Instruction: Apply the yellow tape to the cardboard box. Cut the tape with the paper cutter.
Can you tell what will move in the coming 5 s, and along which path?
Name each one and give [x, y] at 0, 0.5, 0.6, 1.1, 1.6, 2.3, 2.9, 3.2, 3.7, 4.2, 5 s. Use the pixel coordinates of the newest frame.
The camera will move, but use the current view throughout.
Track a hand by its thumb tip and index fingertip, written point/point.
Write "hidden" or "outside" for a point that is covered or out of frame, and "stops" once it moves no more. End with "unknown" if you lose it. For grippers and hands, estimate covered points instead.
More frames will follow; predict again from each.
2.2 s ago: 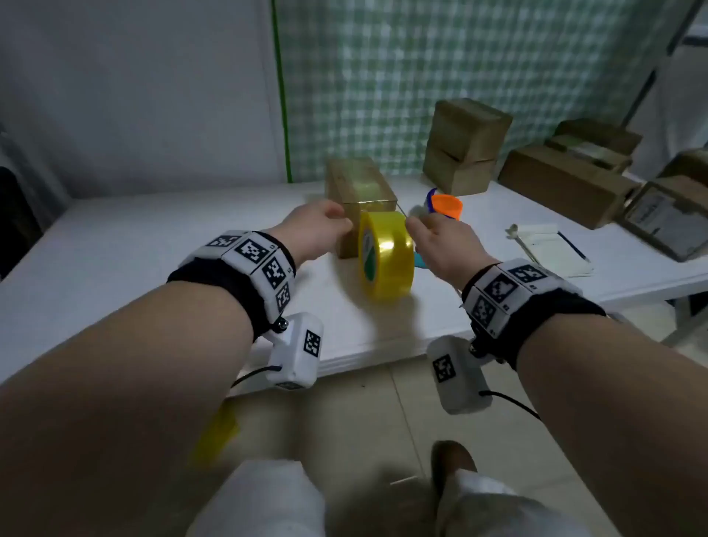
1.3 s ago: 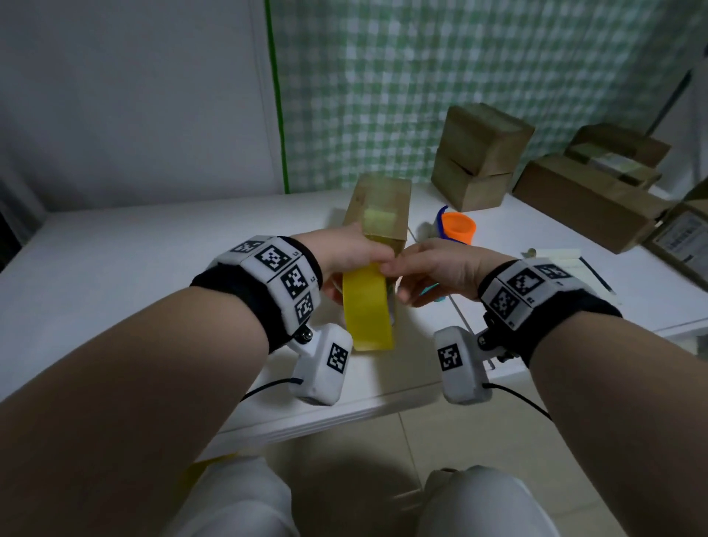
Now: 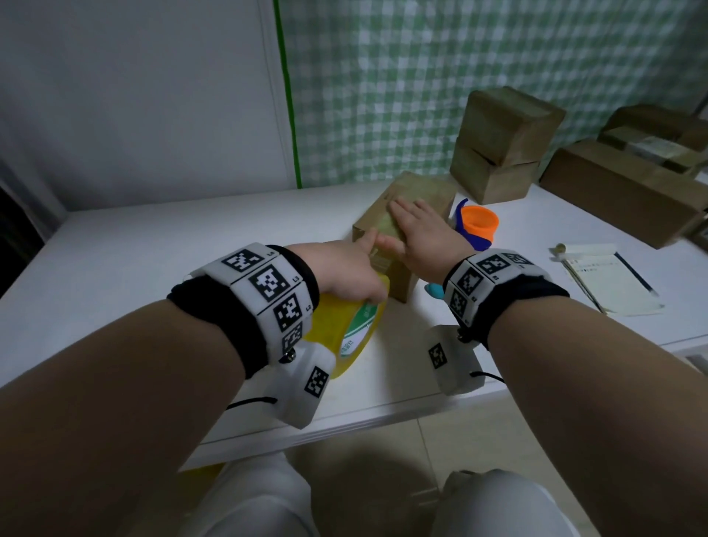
teal paper cutter: [435, 290] [435, 290] [434, 289] [448, 297] [461, 246] [417, 224] [387, 238] [385, 229] [381, 243] stops
left hand: [379, 295]/[372, 225] [383, 288]/[372, 220] [385, 289]/[373, 219] [385, 288]/[375, 219] [405, 256]/[384, 220] [372, 247]/[362, 249] [365, 261]/[364, 273] stops
right hand: [377, 237]/[392, 201] [442, 272]/[443, 269] [437, 287]/[441, 281] [449, 299]/[441, 289] [459, 241]/[446, 242] [410, 220]/[403, 218] [382, 236]/[387, 236] [380, 228]/[383, 222] [383, 239]/[386, 238] stops

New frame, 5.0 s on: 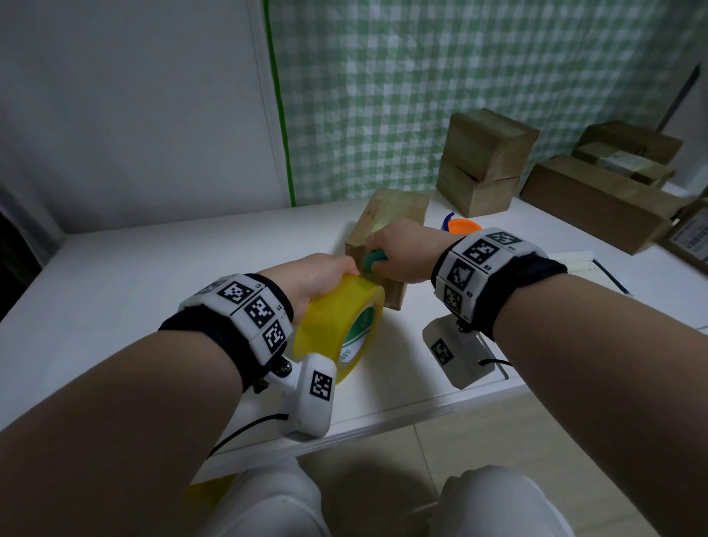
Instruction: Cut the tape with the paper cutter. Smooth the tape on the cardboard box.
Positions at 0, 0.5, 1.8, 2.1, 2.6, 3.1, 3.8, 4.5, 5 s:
yellow tape roll: [338, 324] [339, 324] [339, 325] [339, 325] [337, 328] [303, 326] [248, 311] stops
small taped cardboard box: [386, 233] [386, 233] [386, 233] [386, 233] [386, 233] [386, 233] [386, 233] [392, 261] [393, 264]
teal paper cutter: [374, 258] [377, 246] [373, 260] [372, 263] [384, 267] [396, 291] [417, 324] stops
left hand: [362, 270]/[357, 283] [363, 269]/[355, 284] [358, 269]/[357, 284] [359, 269]/[356, 284] [360, 271]/[354, 287] [312, 281]/[310, 268] [350, 264]/[338, 233] [406, 259]/[379, 231] [396, 283]/[375, 237]
right hand: [374, 257]/[374, 254] [379, 243]/[364, 240] [374, 253]/[370, 251] [373, 256]/[373, 255] [386, 265]/[383, 255] [400, 289]/[396, 292] [421, 267]/[425, 265] [411, 244]/[396, 235] [409, 246]/[396, 236]

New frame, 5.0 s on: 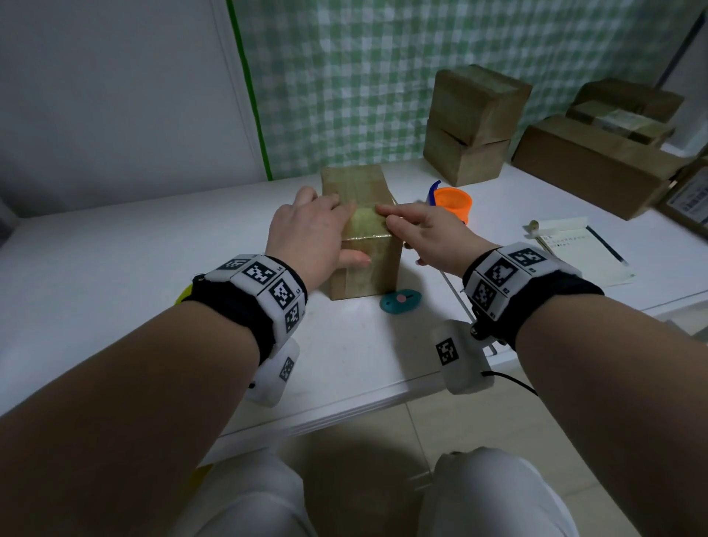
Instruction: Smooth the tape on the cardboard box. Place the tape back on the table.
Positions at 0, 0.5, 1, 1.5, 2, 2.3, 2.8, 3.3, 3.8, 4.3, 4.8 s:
yellow tape roll: [184, 293] [184, 293] [184, 293] [184, 293] [184, 293] [184, 293] [184, 293] [184, 293] [184, 293] [247, 335] [293, 295]
small taped cardboard box: [361, 233] [365, 229] [367, 230] [367, 231] [364, 232] [362, 232] [355, 227] [354, 177] [356, 164] [370, 167] [370, 167]
left hand: [376, 258]/[352, 208] [396, 230]/[351, 221] [400, 255]/[345, 218] [396, 261]/[347, 216] [370, 258]/[349, 206] [367, 272]/[350, 205] [321, 217]/[332, 187] [306, 179]/[318, 164] [314, 192]/[319, 183] [294, 316]/[271, 278] [336, 262]/[319, 219]
right hand: [389, 216]/[376, 206] [395, 210]/[377, 204] [396, 207]/[377, 203] [397, 206]/[378, 204] [394, 209]/[378, 204] [374, 234]/[375, 208] [333, 232]/[373, 198] [346, 174]/[373, 154] [357, 168]/[377, 148] [376, 304]/[380, 278] [374, 234]/[376, 241]

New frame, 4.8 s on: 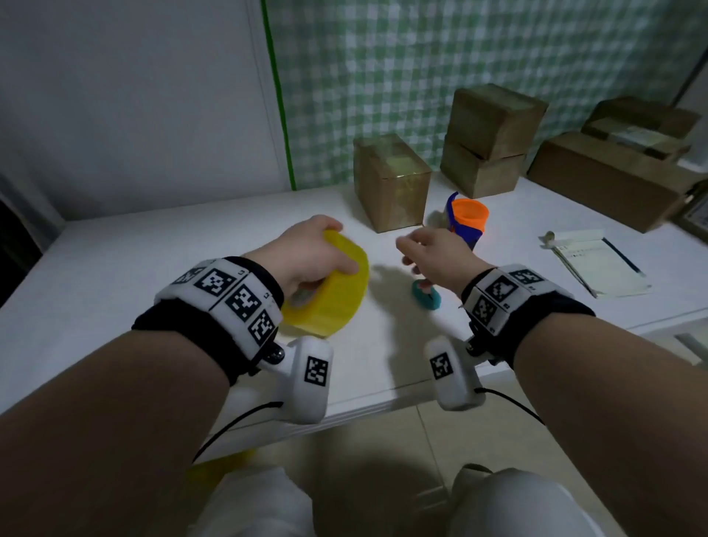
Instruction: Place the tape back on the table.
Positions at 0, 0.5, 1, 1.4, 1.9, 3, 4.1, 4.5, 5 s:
yellow tape roll: [330, 288] [400, 292] [405, 296] [410, 298] [405, 293] stops
left hand: [362, 264]/[345, 225] [384, 233]/[386, 229] [385, 228]/[389, 234] [404, 225]/[406, 230] [388, 238]/[396, 221] [391, 225]/[393, 226] [393, 225]/[387, 234] [388, 226]/[380, 240] [387, 243]/[392, 266]
right hand: [397, 240]/[397, 247] [397, 242]/[394, 234] [402, 249]/[396, 235] [402, 248]/[401, 241] [406, 228]/[405, 231] [400, 231]/[423, 215] [394, 226]/[400, 236] [396, 228]/[402, 235] [405, 227]/[408, 239]

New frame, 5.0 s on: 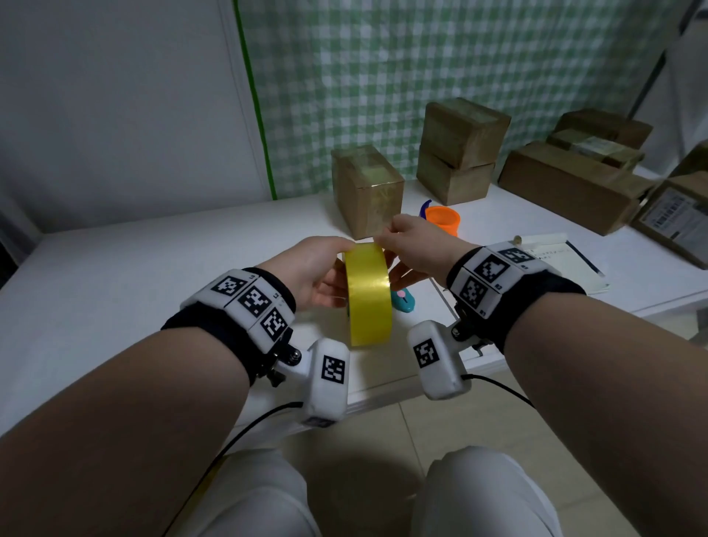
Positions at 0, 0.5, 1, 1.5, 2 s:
yellow tape roll: [368, 295] [331, 260] [314, 256] [350, 267] [348, 276]
teal paper cutter: [403, 299] [395, 294] [344, 277] stops
left hand: [359, 250]/[364, 271] [330, 212]/[343, 221] [320, 230]/[314, 248] [350, 255]/[347, 265] [319, 264]/[324, 268]
right hand: [375, 234]/[379, 245] [394, 300]/[393, 279] [357, 245]/[355, 255] [357, 255]/[372, 260] [369, 264]/[381, 270]

